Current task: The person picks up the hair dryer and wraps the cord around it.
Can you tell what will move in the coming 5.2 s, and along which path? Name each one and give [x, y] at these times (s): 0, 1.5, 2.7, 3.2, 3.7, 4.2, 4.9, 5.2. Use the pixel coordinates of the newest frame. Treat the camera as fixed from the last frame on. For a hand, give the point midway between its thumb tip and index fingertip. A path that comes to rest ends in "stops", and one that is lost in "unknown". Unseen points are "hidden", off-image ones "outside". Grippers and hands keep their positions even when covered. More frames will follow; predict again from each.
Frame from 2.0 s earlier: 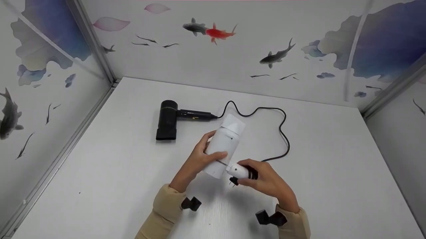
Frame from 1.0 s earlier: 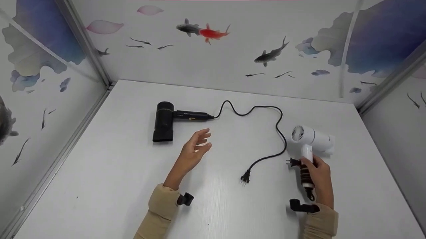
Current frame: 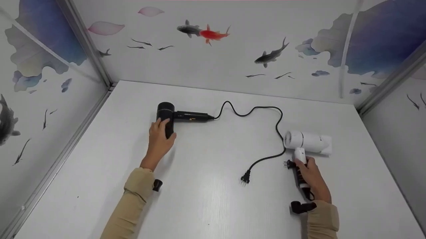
black hair dryer with cord: [172, 118] [169, 115] [206, 140] [203, 137] [201, 136] [202, 137] [211, 143] [214, 144]
left hand: [177, 127] [164, 121] [200, 144] [199, 138] [198, 136] [200, 135] [208, 140] [210, 141]
right hand: [303, 158] [291, 148] [278, 135] [256, 142] [250, 152] [262, 148] [272, 146] [274, 145]

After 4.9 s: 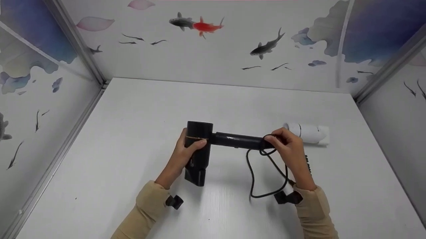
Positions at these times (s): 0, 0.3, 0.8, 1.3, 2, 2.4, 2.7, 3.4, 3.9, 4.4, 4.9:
black hair dryer with cord: [208, 139] [211, 140] [210, 138] [212, 138] [200, 130] [205, 133] [207, 135] [210, 139] [210, 141] [203, 136] [201, 132]
left hand: [206, 136] [208, 137] [207, 136] [207, 136] [196, 131] [201, 131] [203, 133] [207, 137] [206, 138] [201, 135] [198, 132]
right hand: [270, 139] [272, 138] [270, 142] [258, 149] [252, 158] [255, 159] [268, 151] [272, 135] [271, 135] [258, 146] [246, 153]

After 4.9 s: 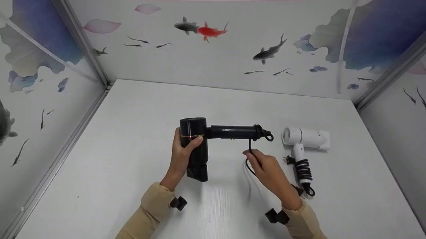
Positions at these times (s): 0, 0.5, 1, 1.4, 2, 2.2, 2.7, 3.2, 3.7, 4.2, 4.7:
black hair dryer with cord: [204, 134] [206, 135] [210, 138] [215, 144] [213, 144] [211, 145] [208, 148] [205, 141] [204, 136] [200, 133] [205, 137]
left hand: [200, 133] [203, 134] [207, 137] [213, 141] [210, 141] [209, 141] [206, 140] [202, 138] [201, 134] [198, 131] [203, 134]
right hand: [248, 155] [258, 156] [265, 151] [273, 149] [275, 147] [273, 148] [269, 147] [260, 157] [245, 154] [247, 157] [258, 154]

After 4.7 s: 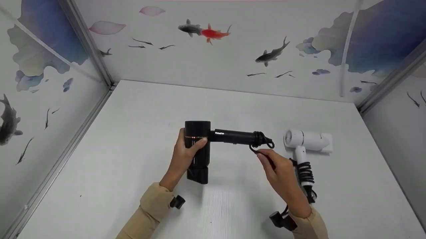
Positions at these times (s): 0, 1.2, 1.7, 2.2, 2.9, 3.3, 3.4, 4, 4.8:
black hair dryer with cord: [207, 137] [213, 150] [211, 146] [206, 136] [204, 134] [210, 141] [213, 145] [220, 149] [217, 151]
left hand: [205, 135] [213, 145] [208, 141] [203, 134] [201, 133] [207, 138] [211, 141] [219, 146] [216, 146]
right hand: [260, 155] [269, 149] [264, 147] [252, 151] [252, 159] [261, 154] [265, 152] [277, 145] [269, 147]

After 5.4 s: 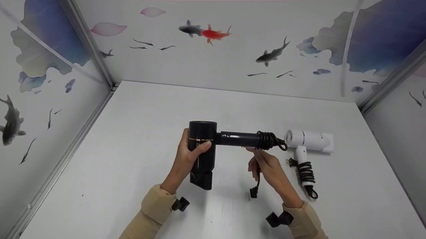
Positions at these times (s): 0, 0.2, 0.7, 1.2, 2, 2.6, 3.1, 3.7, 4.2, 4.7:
black hair dryer with cord: [212, 139] [211, 138] [209, 136] [216, 140] [221, 147] [218, 150] [215, 142] [216, 140] [222, 148] [221, 155]
left hand: [210, 137] [209, 136] [207, 134] [213, 138] [220, 144] [217, 145] [212, 138] [213, 137] [221, 143] [223, 149]
right hand: [252, 154] [248, 154] [254, 162] [268, 153] [270, 147] [268, 150] [257, 156] [253, 164] [256, 161] [253, 165]

